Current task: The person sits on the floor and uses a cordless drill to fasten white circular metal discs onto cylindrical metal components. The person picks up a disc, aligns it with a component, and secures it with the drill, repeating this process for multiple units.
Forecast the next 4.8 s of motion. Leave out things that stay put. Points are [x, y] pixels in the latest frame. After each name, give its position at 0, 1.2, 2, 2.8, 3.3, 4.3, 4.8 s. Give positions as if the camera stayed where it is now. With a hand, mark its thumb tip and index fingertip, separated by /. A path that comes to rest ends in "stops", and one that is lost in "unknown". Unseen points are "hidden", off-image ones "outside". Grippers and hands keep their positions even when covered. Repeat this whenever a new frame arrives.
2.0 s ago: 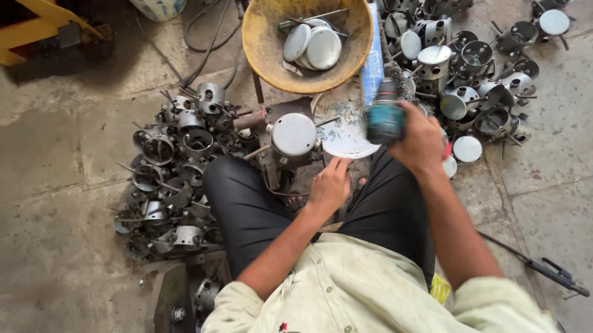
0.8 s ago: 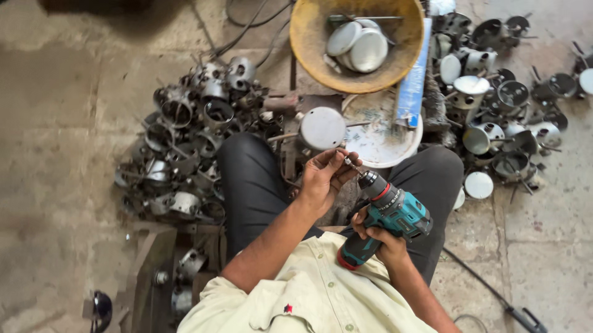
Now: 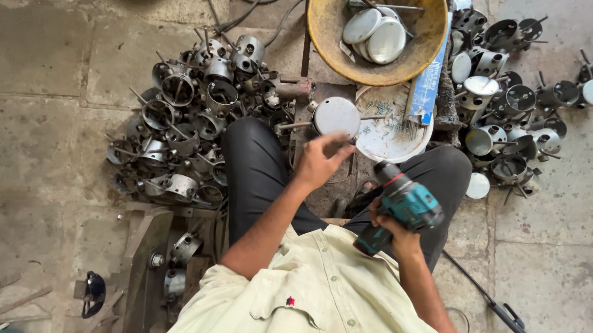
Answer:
teal cordless drill: [408, 203] [390, 185] [373, 170] [365, 149] [358, 79] [358, 75] [473, 140]
metal cylinder capped with white disc: [336, 119] [333, 134] [337, 139] [337, 135] [340, 122] [336, 121] [342, 129]
small screw: hidden [350, 131] [340, 124] [330, 116] hidden hidden hidden
left hand: [353, 149]/[348, 133] [330, 164]/[328, 108] [337, 165]/[332, 112] [340, 161]/[328, 108] [340, 146]/[327, 97] [337, 147]/[325, 97] [349, 151]/[334, 100]
right hand: [377, 221]/[375, 204] [369, 200]/[381, 176] [362, 187]/[373, 158] [361, 171]/[366, 136] [375, 104]/[373, 83] [376, 100]/[368, 78] [445, 168]/[449, 146]

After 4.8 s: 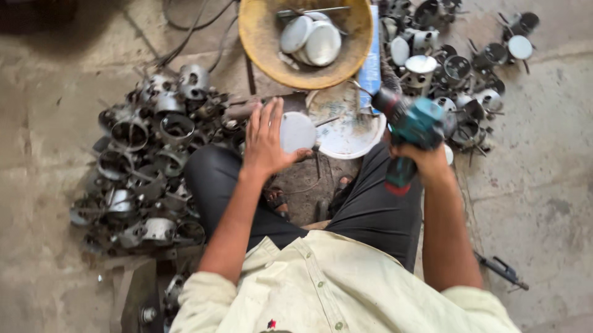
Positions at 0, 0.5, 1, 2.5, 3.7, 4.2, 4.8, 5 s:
teal cordless drill: [417, 122] [449, 165] [425, 182] [364, 187] [343, 142] [326, 128] [318, 127] [317, 126]
metal cylinder capped with white disc: [296, 133] [308, 129] [308, 129] [292, 136] stops
small screw: hidden hidden [364, 138] [314, 148] [300, 147] hidden hidden hidden
left hand: [308, 152]/[282, 106] [348, 131]/[348, 132] [365, 138]/[366, 135] [300, 162]/[271, 115] [301, 165]/[291, 141] stops
right hand: [397, 152]/[397, 131] [428, 181]/[427, 167] [402, 195]/[409, 179] [354, 209]/[358, 179] [366, 148]/[337, 123] [346, 136]/[337, 124] [338, 135]/[323, 123] [340, 133]/[327, 124]

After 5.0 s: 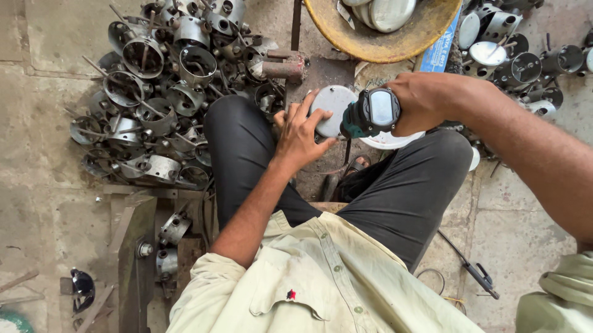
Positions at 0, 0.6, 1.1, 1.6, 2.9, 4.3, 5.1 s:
teal cordless drill: [372, 113] [366, 125] [378, 110] [362, 127] [362, 117] [413, 55] [401, 88]
metal cylinder capped with white disc: [334, 111] [334, 108] [343, 98] [334, 105] [333, 103] [339, 101] [341, 104]
left hand: [334, 144]/[328, 116] [334, 141]/[328, 114] [341, 128]/[335, 102] [330, 138]/[326, 110] [332, 137]/[327, 108] [337, 135]/[330, 104] [355, 136]/[319, 74]
right hand: [398, 130]/[384, 113] [398, 136]/[354, 105] [411, 121]/[379, 93] [396, 131]/[347, 108] [397, 133]/[359, 101] [421, 98]/[409, 65] [392, 116]/[393, 96]

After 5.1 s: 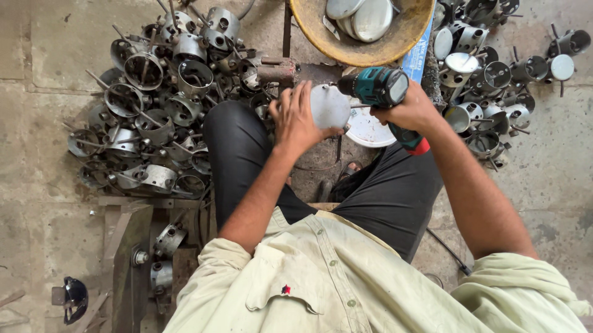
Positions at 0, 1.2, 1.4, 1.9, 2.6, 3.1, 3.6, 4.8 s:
teal cordless drill: [380, 88] [368, 86] [369, 82] [377, 105] [385, 103] [375, 87] [376, 92] [360, 56]
left hand: [343, 136]/[307, 81] [313, 114]/[300, 91] [321, 115]/[304, 84] [337, 120]/[324, 81] [344, 119]/[331, 83] [336, 113]/[324, 77] [345, 127]/[333, 91] [340, 122]/[327, 81]
right hand: [374, 113]/[374, 97] [348, 112]/[348, 93] [349, 109]/[351, 89] [364, 132]/[368, 110] [370, 129]/[372, 107] [373, 119]/[376, 97] [387, 117]/[381, 90] [386, 88]/[382, 79]

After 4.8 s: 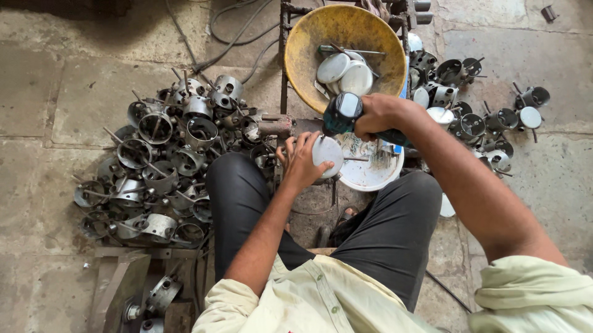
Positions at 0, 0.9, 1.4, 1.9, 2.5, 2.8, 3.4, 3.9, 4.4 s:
teal cordless drill: [344, 113] [344, 119] [341, 117] [345, 115] [342, 118] [344, 115] [371, 178] [350, 162] [341, 159]
left hand: [332, 169]/[318, 134] [331, 167]/[318, 132] [331, 166]/[320, 133] [330, 165]/[320, 132] [329, 166]/[318, 133] [328, 165]/[318, 132] [317, 177]/[324, 168] [319, 174]/[315, 150] [317, 174]/[315, 152]
right hand: [369, 137]/[365, 130] [369, 132]/[361, 126] [368, 128]/[364, 121] [370, 131]/[360, 116] [367, 131]/[361, 115] [369, 131]/[367, 117] [378, 201]/[372, 183] [372, 180]/[367, 167] [370, 169]/[369, 155]

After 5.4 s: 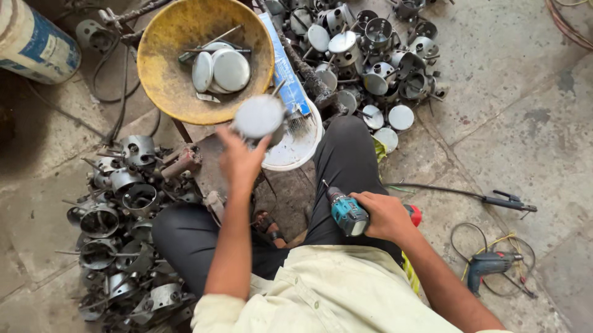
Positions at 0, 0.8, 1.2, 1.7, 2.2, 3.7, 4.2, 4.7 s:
teal cordless drill: [350, 215] [391, 235] [385, 233] [379, 247] [363, 242] [358, 268] stops
open metal cylinder with rod: [122, 267] [122, 267] [122, 267] [132, 271] [87, 282] [219, 191] stops
white metal disc: [202, 71] [202, 71] [202, 71] [202, 71] [202, 71] [191, 90] [189, 87] [182, 95]
yellow-green striped cloth: [410, 273] [410, 273] [410, 273] [410, 273] [410, 273] hidden hidden [404, 204]
left hand: [268, 140]/[233, 131] [134, 287]/[115, 292] [156, 266]/[146, 262] [148, 274]/[142, 276] [59, 301]/[45, 306] [210, 101]/[169, 85] [202, 90]/[167, 79] [201, 95]/[161, 77]
right hand: [362, 224]/[352, 197] [384, 236]/[366, 217] [389, 252]/[361, 212] [385, 264]/[352, 223] [367, 260]/[342, 220] [353, 161]/[349, 139] [421, 192]/[420, 190] [426, 180]/[417, 179]

